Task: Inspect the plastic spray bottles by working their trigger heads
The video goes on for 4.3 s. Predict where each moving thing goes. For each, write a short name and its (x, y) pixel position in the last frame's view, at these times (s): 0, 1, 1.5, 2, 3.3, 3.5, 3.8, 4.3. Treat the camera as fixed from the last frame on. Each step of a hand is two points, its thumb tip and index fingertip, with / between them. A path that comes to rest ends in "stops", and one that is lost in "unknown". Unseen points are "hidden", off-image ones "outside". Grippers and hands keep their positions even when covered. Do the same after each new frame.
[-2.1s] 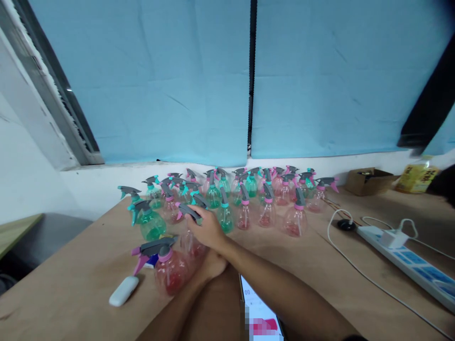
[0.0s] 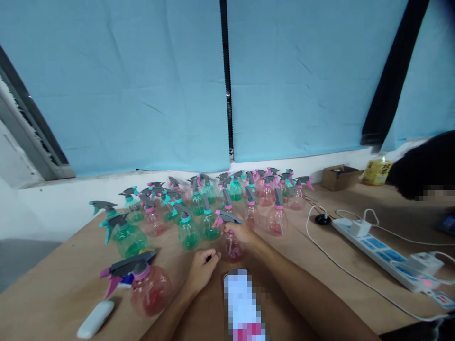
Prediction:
pink spray bottle with grey head: (232, 239) (231, 239) (224, 240) (190, 251) (173, 251) stops
green spray bottle with grey head: (188, 231) (188, 231) (188, 231) (188, 231) (190, 229) (190, 229) (194, 228) (200, 230)
left hand: (219, 253)/(211, 267) (220, 253)/(209, 265) (234, 264)/(233, 277) (235, 275)/(235, 288) (218, 258)/(216, 268) (218, 258)/(215, 271) (221, 258)/(217, 272) (227, 263)/(224, 276)
right hand: (226, 229)/(217, 227) (225, 227)/(222, 230) (218, 223)/(217, 220) (181, 233)/(185, 236) (189, 217)/(183, 213) (196, 215)/(186, 216) (203, 215)/(194, 215) (209, 212)/(202, 212)

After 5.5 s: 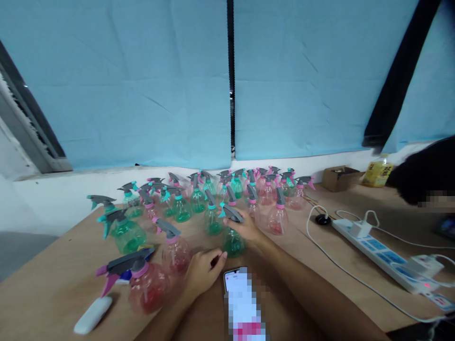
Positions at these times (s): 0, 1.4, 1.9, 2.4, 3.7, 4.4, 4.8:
green spray bottle with grey head: (233, 234) (228, 237) (227, 237) (221, 238) (193, 226) stops
green spray bottle with grey head: (213, 217) (213, 217) (213, 217) (213, 217) (211, 213) (219, 227) (227, 232)
left hand: (225, 254)/(221, 268) (216, 241)/(217, 255) (214, 240)/(215, 252) (210, 239)/(210, 252) (204, 235)/(202, 229) (203, 236)/(208, 249) (205, 236)/(207, 254)
right hand: (225, 222)/(221, 212) (223, 223)/(216, 222) (220, 223)/(214, 223) (220, 222)/(218, 219) (210, 219)/(205, 213) (221, 232)/(212, 224) (227, 228)/(235, 217)

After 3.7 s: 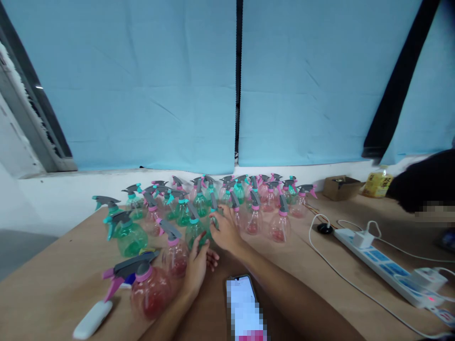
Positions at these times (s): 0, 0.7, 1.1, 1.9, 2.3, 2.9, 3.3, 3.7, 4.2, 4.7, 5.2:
green spray bottle with grey head: (215, 217) (224, 231) (231, 236) (239, 237) (241, 238) (241, 240) (240, 240) (239, 239) (233, 235) (224, 230) (219, 225)
left hand: (209, 239)/(206, 233) (207, 240)/(211, 253) (209, 240)/(210, 259) (223, 247)/(216, 261) (223, 247)/(217, 260) (224, 247)/(220, 261) (224, 248)/(220, 262) (224, 247)/(220, 262) (223, 247)/(226, 255) (221, 247)/(224, 251) (221, 247)/(220, 239)
right hand: (214, 223)/(209, 217) (226, 237)/(216, 228) (231, 233)/(239, 222) (232, 228)/(222, 224) (234, 230)/(226, 228) (234, 230)/(228, 231) (233, 230)/(225, 228) (232, 229)/(223, 227) (228, 226)/(223, 220) (221, 229)/(223, 211) (218, 232)/(221, 213)

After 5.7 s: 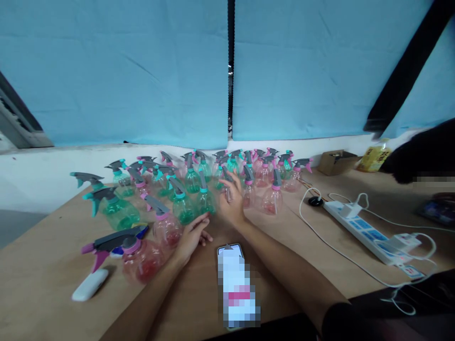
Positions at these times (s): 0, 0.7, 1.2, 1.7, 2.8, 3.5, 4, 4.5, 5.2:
pink spray bottle with grey head: (227, 189) (226, 195) (227, 207) (228, 212) (228, 215) (229, 214) (227, 209) (227, 201) (227, 192)
left hand: (209, 222)/(209, 213) (208, 222)/(208, 212) (208, 223)/(209, 216) (210, 223)/(211, 220) (213, 224)/(210, 235) (214, 225)/(213, 234) stops
right hand: (225, 194)/(219, 182) (223, 193)/(230, 179) (221, 198)/(212, 193) (222, 204)/(216, 204) (221, 206)/(212, 206) (221, 206)/(214, 205) (218, 199)/(212, 196) unknown

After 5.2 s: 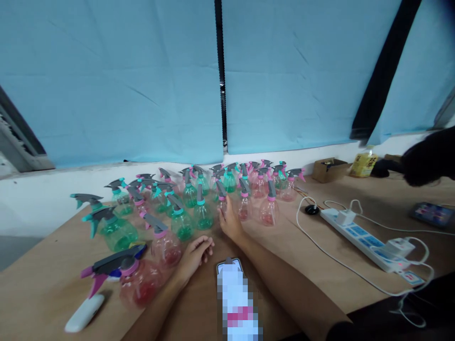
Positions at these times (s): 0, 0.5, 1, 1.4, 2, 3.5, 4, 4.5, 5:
pink spray bottle with grey head: (245, 203) (245, 203) (245, 202) (245, 204) (237, 222) (228, 233) (227, 233) (231, 228) (245, 205)
right hand: (220, 210)/(226, 194) (225, 213)/(230, 196) (246, 203)/(258, 189) (240, 202)/(254, 188) (229, 213)/(226, 209) (221, 225)/(216, 223) (219, 225)/(214, 223) (222, 218)/(219, 219) (240, 206)/(245, 192)

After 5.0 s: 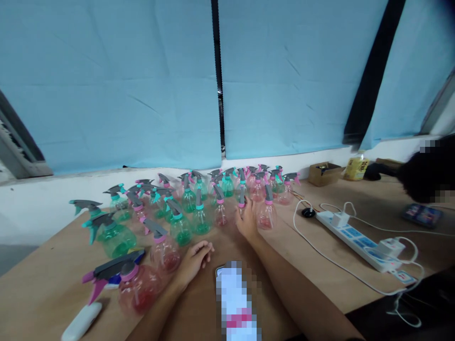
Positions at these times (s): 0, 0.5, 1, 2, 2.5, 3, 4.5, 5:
pink spray bottle with grey head: (267, 211) (267, 211) (268, 211) (243, 233) (232, 235) stops
right hand: (238, 210)/(243, 197) (238, 210)/(249, 197) (249, 214)/(257, 193) (237, 227)/(229, 220) (225, 231)/(218, 228) stops

